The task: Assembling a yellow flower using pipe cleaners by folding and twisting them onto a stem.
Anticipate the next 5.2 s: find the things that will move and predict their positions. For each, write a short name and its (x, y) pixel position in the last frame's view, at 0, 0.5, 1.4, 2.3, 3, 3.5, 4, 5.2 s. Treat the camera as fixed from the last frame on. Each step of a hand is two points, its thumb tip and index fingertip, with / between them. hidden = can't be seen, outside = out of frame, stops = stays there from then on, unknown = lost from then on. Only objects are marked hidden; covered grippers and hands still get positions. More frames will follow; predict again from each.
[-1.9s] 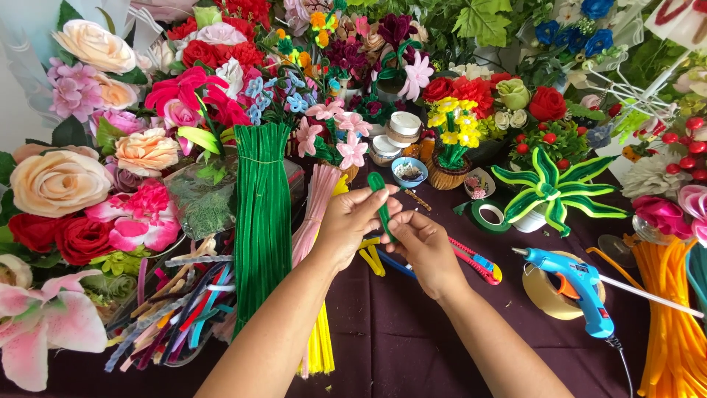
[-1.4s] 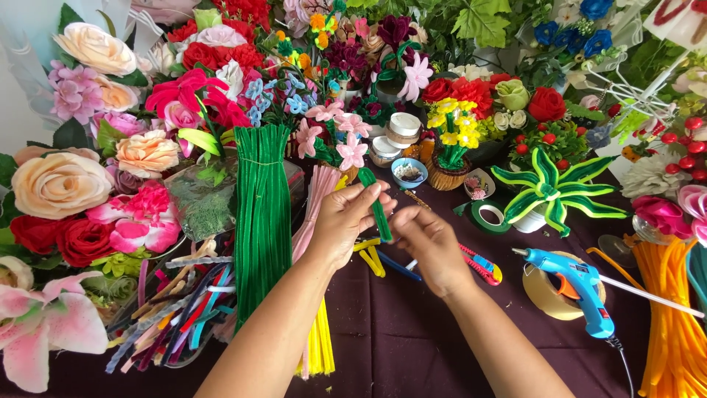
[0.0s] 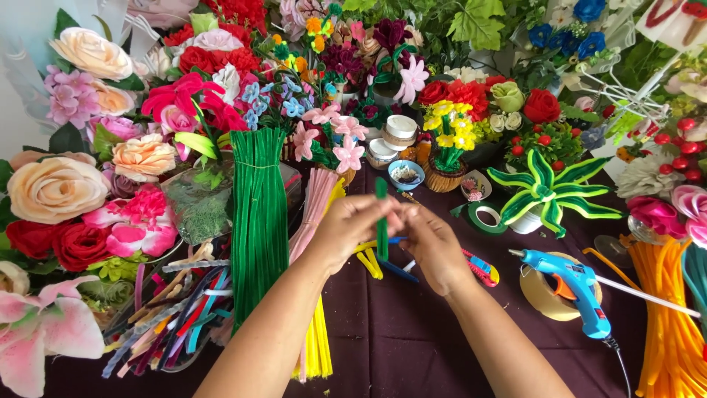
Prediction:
folded green pipe cleaner bundle: (382, 221) (371, 206) (357, 197) (364, 203) (379, 197) (378, 197) (334, 183) (349, 189)
blue-handled pliers: (394, 261) (394, 261) (394, 261) (398, 218) (394, 227) (391, 230) (390, 233) (385, 240)
left hand: (391, 205)/(401, 209) (375, 188)/(381, 184) (359, 179)/(366, 173) (372, 193)/(378, 185) (376, 202)/(383, 192) (374, 201)/(384, 195) (335, 166)/(339, 158) (355, 178)/(360, 172)
right hand: (409, 211)/(391, 213) (385, 227)/(367, 240) (383, 268)/(390, 231) (406, 219)/(390, 217) (405, 222)/(380, 229) (401, 222)/(378, 239) (388, 241)/(386, 217) (384, 248)/(378, 231)

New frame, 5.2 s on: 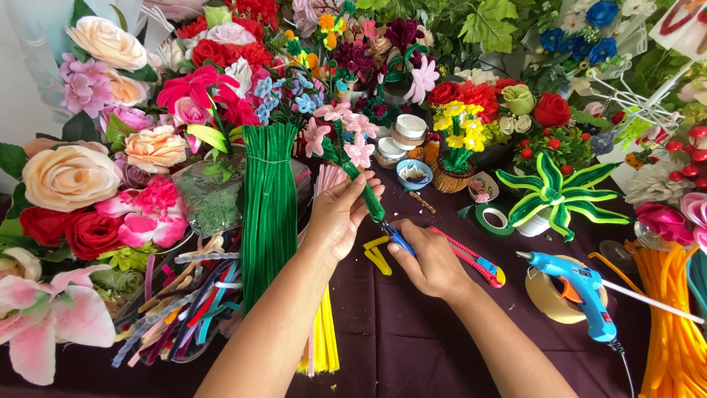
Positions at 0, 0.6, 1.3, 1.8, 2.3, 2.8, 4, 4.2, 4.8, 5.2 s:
folded green pipe cleaner bundle: (362, 188) (363, 186) (381, 205) (378, 223) (371, 206) stops
green pipe cleaner stem: hidden hidden (403, 190) (390, 206) (394, 209) (410, 208) (419, 206) (409, 208) (412, 216) (404, 209)
short yellow pipe cleaner piece: (376, 242) (376, 242) (376, 242) (376, 242) (376, 242) hidden (397, 211) (395, 204) (406, 203) (405, 208)
left hand: (365, 177)/(370, 172) (361, 173)/(365, 164) (383, 192)/(381, 178) (386, 184)/(387, 180) (404, 203)/(401, 201) (384, 238)/(378, 235) (392, 220)/(397, 206) (392, 212)/(394, 200) (402, 214)/(407, 199) (402, 216)/(396, 172)
right hand: (393, 248)/(387, 230) (399, 241)/(411, 219) (418, 213)/(416, 213) (402, 224)/(399, 225) (397, 222)/(396, 218) (417, 219)/(408, 215) (416, 212)/(405, 217) (411, 216)/(405, 208) (403, 224)/(407, 215) (408, 216)/(405, 216)

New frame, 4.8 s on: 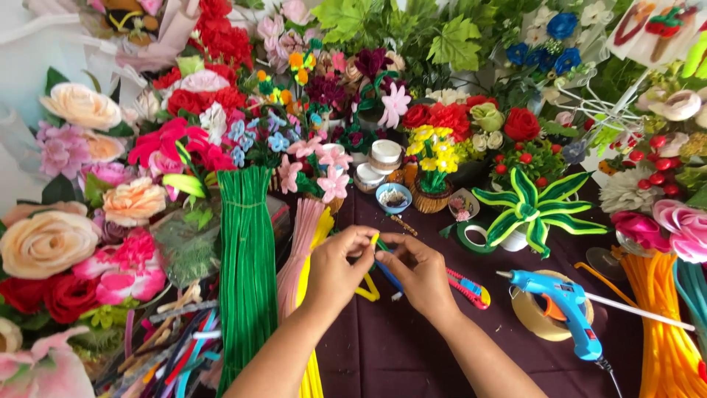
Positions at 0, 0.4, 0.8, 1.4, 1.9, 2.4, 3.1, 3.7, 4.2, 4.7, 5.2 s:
green pipe cleaner stem: (384, 248) (375, 241) (371, 249) (384, 251) (375, 247) (392, 246) (378, 247) (385, 207) (388, 209) (377, 217) (377, 220)
short yellow pipe cleaner piece: (374, 238) (375, 242) (368, 248) (378, 251) (371, 252) (377, 245) (374, 254) (377, 221) (371, 211) (368, 227) (367, 231)
short yellow pipe cleaner piece: (365, 294) (365, 294) (365, 294) hidden hidden (365, 293) (364, 240) (379, 196) (371, 187) (365, 210) (366, 212)
left hand: (373, 248)/(376, 233) (373, 249)/(363, 208) (364, 250)/(366, 242) (371, 249)/(376, 241) (369, 253)/(373, 245) (364, 295)/(365, 291) (367, 251)/(365, 243) (377, 209)/(379, 199) (370, 201)/(370, 188) (367, 218)/(366, 206) (366, 220)/(369, 208)
right hand: (375, 257)/(380, 246) (381, 248)/(378, 248) (374, 254)/(371, 255) (382, 257)/(377, 259) (383, 252)/(377, 256) (393, 245)/(388, 245) (381, 249)/(380, 253) (391, 211)/(388, 214) (384, 206)/(380, 209) (380, 221)/(377, 224) (378, 223)/(375, 227)

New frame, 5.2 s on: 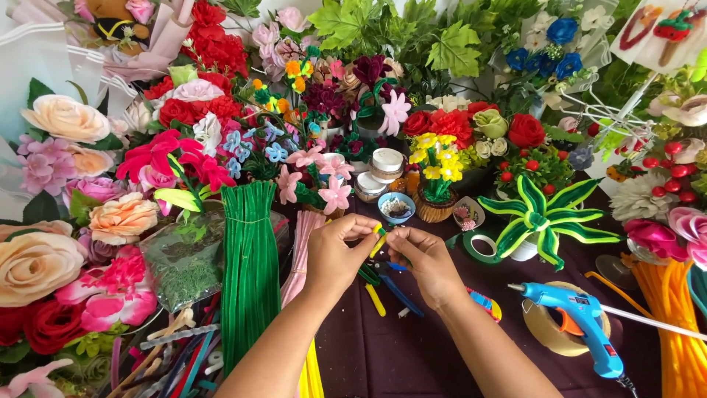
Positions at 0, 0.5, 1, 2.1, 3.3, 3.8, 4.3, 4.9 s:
green pipe cleaner stem: (387, 235) (399, 247) (387, 229) hidden (400, 237) hidden hidden hidden
short yellow pipe cleaner piece: (377, 247) (382, 252) (384, 251) (394, 232) (384, 246) (385, 255) (387, 254) (390, 253)
short yellow pipe cleaner piece: (377, 228) (385, 240) (386, 240) (399, 239) (390, 253) (388, 251) stops
short yellow pipe cleaner piece: (376, 300) (376, 300) (376, 300) (376, 300) (381, 234) (384, 237) stops
left hand: (376, 236)/(378, 223) (379, 246)/(378, 208) (390, 238)/(394, 230) (391, 279)/(391, 269) (375, 241)/(376, 234) (379, 244)/(380, 240) (390, 246)/(385, 241) (398, 252)/(399, 237)
right hand: (387, 238)/(384, 243) (390, 236)/(388, 242) (390, 233)/(388, 237) (413, 221)/(407, 223) (396, 234)/(392, 234) (392, 235)/(391, 238) (387, 231)/(386, 229) (386, 233)/(390, 223)

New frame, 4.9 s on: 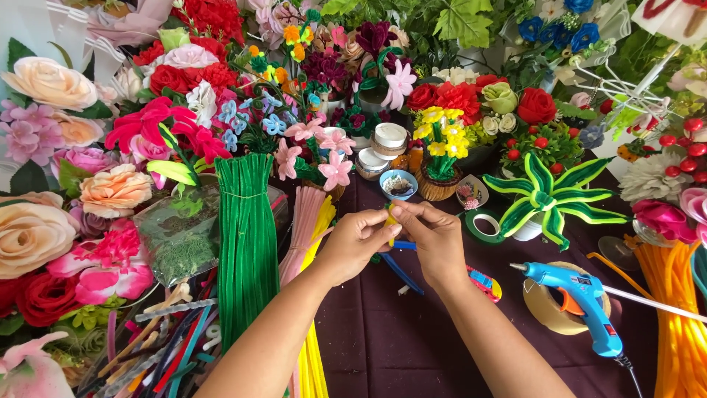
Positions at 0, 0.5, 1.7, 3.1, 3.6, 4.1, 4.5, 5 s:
green pipe cleaner stem: hidden hidden (396, 225) hidden (381, 221) (391, 216) stops
left hand: (400, 229)/(401, 214) (383, 223)/(394, 215) (380, 223)/(386, 222) (380, 222)/(379, 235) (369, 224)/(368, 235) (378, 219)/(380, 233) (372, 222)/(373, 232) (384, 226)/(375, 244)
right hand: (388, 209)/(392, 199) (386, 214)/(385, 203) (389, 224)/(386, 211) (391, 223)/(388, 218) (396, 217)/(391, 218) (397, 219)/(393, 215) (401, 219)/(394, 224) (399, 216)/(389, 209)

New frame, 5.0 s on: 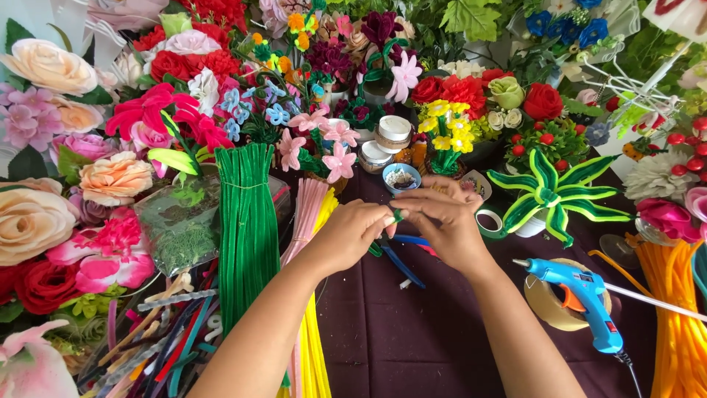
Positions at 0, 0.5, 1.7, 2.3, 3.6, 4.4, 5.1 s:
green pipe cleaner stem: (398, 214) (397, 216) (409, 179) (409, 187) (423, 187) (377, 206) (376, 206)
short yellow pipe cleaner piece: hidden hidden hidden hidden (388, 172) (341, 172) (349, 170)
short yellow pipe cleaner piece: hidden hidden hidden hidden (394, 168) (349, 164) (358, 163)
short yellow pipe cleaner piece: hidden hidden hidden hidden (400, 162) (356, 159) (367, 160)
left hand: (389, 221)/(380, 238) (388, 220)/(377, 235) (395, 214)/(399, 216) (388, 218)/(397, 234) (386, 202)/(377, 167) (375, 181)/(376, 192) (376, 183)/(376, 197)
right hand: (404, 211)/(394, 203) (400, 217)/(396, 217) (403, 203)/(400, 204) (407, 209)/(399, 195) (420, 196)/(417, 197) (386, 213)/(379, 205) (382, 217)/(374, 217)

